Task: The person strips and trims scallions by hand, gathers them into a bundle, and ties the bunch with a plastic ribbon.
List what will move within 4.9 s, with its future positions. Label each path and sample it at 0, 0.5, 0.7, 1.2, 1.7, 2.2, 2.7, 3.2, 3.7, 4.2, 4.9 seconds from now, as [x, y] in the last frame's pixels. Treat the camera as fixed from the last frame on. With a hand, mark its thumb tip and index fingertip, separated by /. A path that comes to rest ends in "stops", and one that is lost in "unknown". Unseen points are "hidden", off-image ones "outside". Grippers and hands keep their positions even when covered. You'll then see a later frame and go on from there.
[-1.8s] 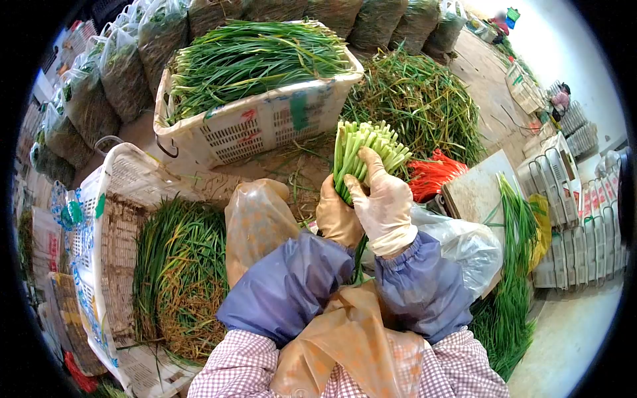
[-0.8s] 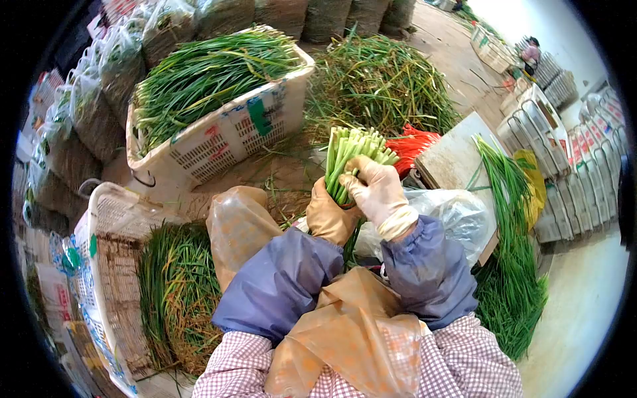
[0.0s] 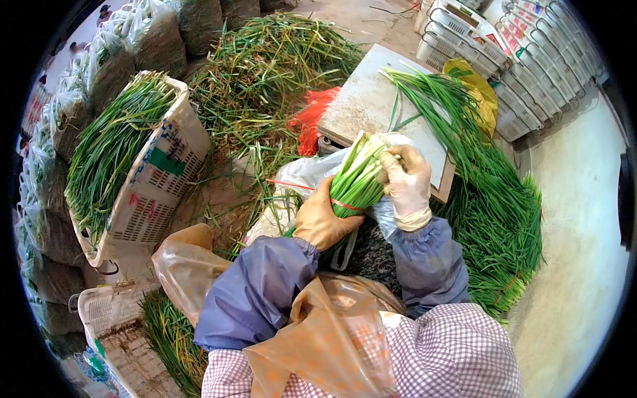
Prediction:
large scallion bundle tied with red ribbon: [353, 189] [353, 193] [331, 196] [316, 179] [513, 163] [557, 219] [508, 220] [489, 194] hidden hidden hidden
left hand: [359, 218]/[333, 179] [360, 221]/[332, 183] [344, 223]/[321, 188] [329, 181]/[294, 137] [539, 146]/[506, 115] [475, 123]/[458, 103] [249, 138]/[252, 138] [258, 187]/[255, 187] [292, 200]/[288, 193] [268, 204]/[265, 194] [277, 206]/[273, 196]
right hand: [384, 152]/[383, 152] [382, 134]/[373, 114] [357, 150]/[360, 104] [411, 150]/[423, 120] [499, 202]/[510, 146] [563, 224]/[572, 202] [496, 218]/[488, 199] [478, 209]/[485, 189] [422, 123]/[418, 117] [317, 103]/[318, 99] [320, 76]/[322, 79]

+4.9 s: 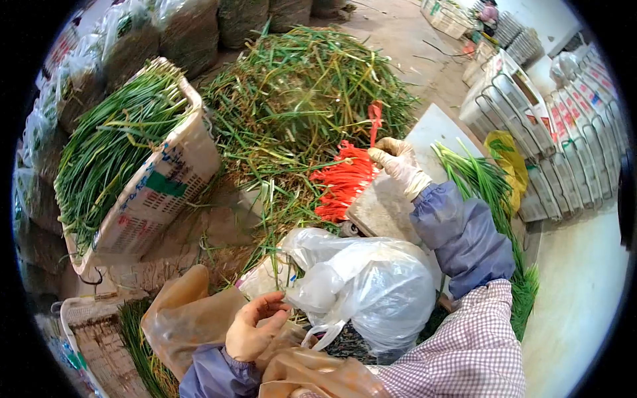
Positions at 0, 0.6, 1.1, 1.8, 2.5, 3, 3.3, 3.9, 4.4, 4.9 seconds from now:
small bunch of trimmed scallions: [476, 177] [476, 177] [476, 177] [476, 177] [481, 180] [480, 178] [487, 186] [528, 178] [450, 214] hidden
red plastic ribbon: [374, 124] hidden hidden [396, 113] [434, 177] [433, 180] [433, 180] [444, 194] hidden hidden
left hand: [284, 315]/[281, 297] [303, 306]/[298, 291] [316, 283]/[311, 268] [321, 270]/[318, 255] [414, 210]/[408, 218] [412, 207]/[403, 215] [412, 209]/[402, 213] [420, 225]/[410, 223] [275, 317]/[276, 291] outside
right hand: [369, 152]/[370, 155] [349, 169]/[351, 169] [364, 155]/[364, 153] [387, 142]/[384, 144] [473, 158]/[478, 152] [448, 168]/[456, 152] [460, 180]/[464, 165] [531, 191]/[534, 173] [399, 175]/[402, 142] [170, 366]/[166, 358]

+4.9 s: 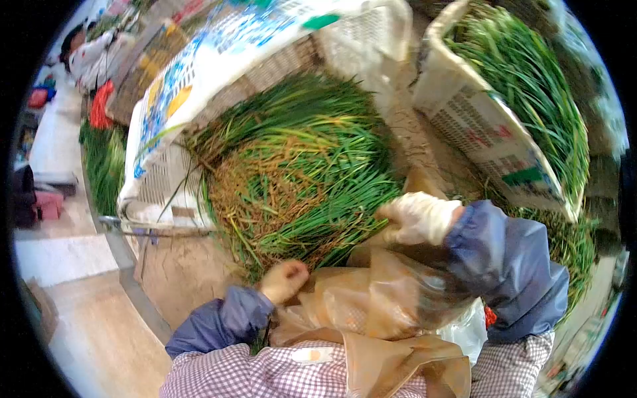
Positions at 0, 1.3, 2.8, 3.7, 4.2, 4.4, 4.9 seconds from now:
bunch of untrimmed scallions with yellowed leaves: hidden [308, 246] [352, 158] [391, 159] [537, 176] [554, 233] [478, 334]
left hand: [302, 270]/[301, 265] [266, 274]/[280, 268] [313, 173]/[315, 153] [384, 159]/[372, 133] [323, 179]/[325, 167] [346, 122]/[352, 115] [495, 303]/[490, 296]
right hand: [392, 234]/[384, 211] [295, 283]/[265, 253] [345, 140]/[349, 113] [369, 129]/[379, 103] unknown

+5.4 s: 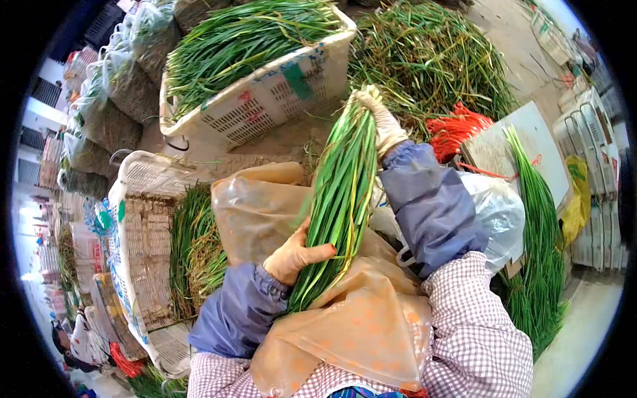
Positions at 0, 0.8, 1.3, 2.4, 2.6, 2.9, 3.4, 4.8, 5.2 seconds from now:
bunch of untrimmed scallions with yellowed leaves: [340, 199] [316, 205] [312, 176] [280, 182] [251, 218] [244, 235] [246, 232] [271, 254] [254, 244]
handful of stripped leaves: hidden hidden hidden [366, 116] [339, 96] [381, 71] hidden hidden hidden
left hand: [334, 252]/[335, 217] [326, 196]/[327, 209] [317, 192]/[316, 191] [214, 278]/[210, 250] [218, 298]/[210, 278] [230, 309]/[226, 295] [248, 318]/[244, 301] [198, 311]/[191, 279] [157, 275]/[170, 246]
right hand: [361, 94]/[356, 93] [316, 177]/[307, 190] [317, 159]/[313, 161] [356, 111]/[336, 112] [318, 106]/[313, 116] [391, 38]/[384, 43] [299, 181]/[297, 186] [327, 146]/[324, 148] [304, 168]/[301, 168]

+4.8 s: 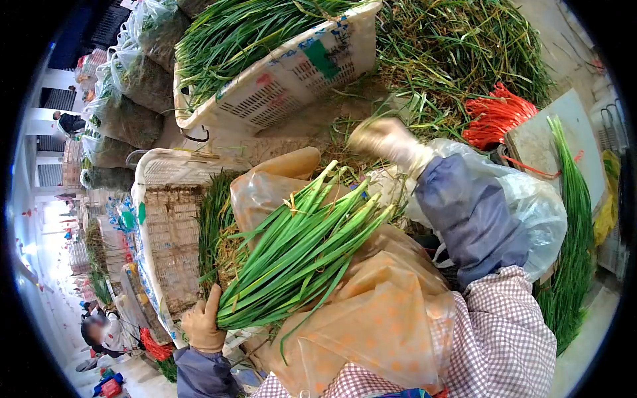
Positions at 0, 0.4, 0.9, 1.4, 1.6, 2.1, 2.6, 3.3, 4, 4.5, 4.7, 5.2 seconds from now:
bunch of untrimmed scallions with yellowed leaves: [299, 254] [279, 251] [237, 141] [274, 106] [311, 224] [328, 241] [361, 236] [322, 220] [310, 222] [307, 220] [302, 224] [302, 226]
left hand: [224, 314]/[215, 285] [178, 288]/[187, 261] [108, 149]/[129, 93] [157, 212]/[153, 159] [240, 309]/[232, 282] [254, 257]/[242, 194] [338, 272]/[348, 240] [305, 252]/[324, 227] [306, 252]/[309, 221] [302, 256]/[302, 222] [306, 257]/[292, 224] [293, 260]/[294, 228]
right hand: [359, 136]/[356, 137] [333, 160]/[330, 159] [412, 156]/[411, 155] [340, 150]/[300, 170] [363, 150]/[327, 147] [347, 153]/[315, 149] [402, 59]/[397, 73] [384, 209]/[376, 219] [348, 219]/[339, 204] [441, 156]/[444, 139] [351, 195]/[354, 172] [406, 233]/[400, 232]

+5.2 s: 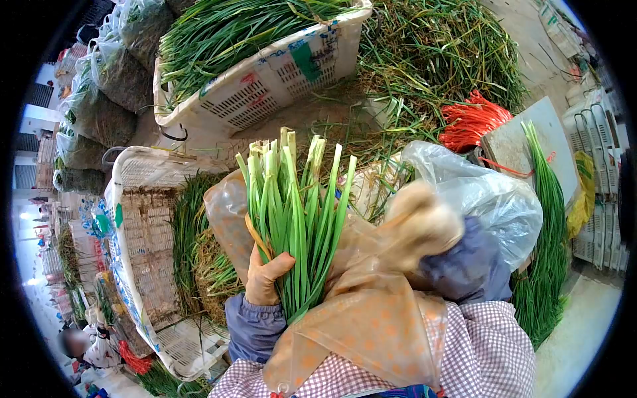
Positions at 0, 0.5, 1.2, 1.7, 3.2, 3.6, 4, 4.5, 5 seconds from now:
bunch of untrimmed scallions with yellowed leaves: [296, 224] [293, 229] [278, 244] [279, 246] [285, 238] [283, 241] [273, 241] [268, 257] [291, 266]
few peeled scallions: hidden hidden [373, 208] [375, 219] [429, 86] [376, 207] [426, 150] [392, 177] [379, 199]
left hand: [290, 259]/[286, 227] [283, 261]/[285, 233] [260, 283]/[278, 251] [270, 279]/[282, 249] [259, 279]/[275, 250] [256, 275]/[270, 247] [259, 283]/[284, 245] [266, 297]/[271, 264] [258, 297]/[230, 264]
right hand: [406, 224]/[400, 225] [347, 187]/[345, 194] [417, 140]/[412, 141] [341, 178]/[336, 187] [413, 77]/[415, 74] [338, 172]/[328, 180] [431, 89]/[425, 96] [424, 106]/[411, 123] [394, 137]/[388, 153]

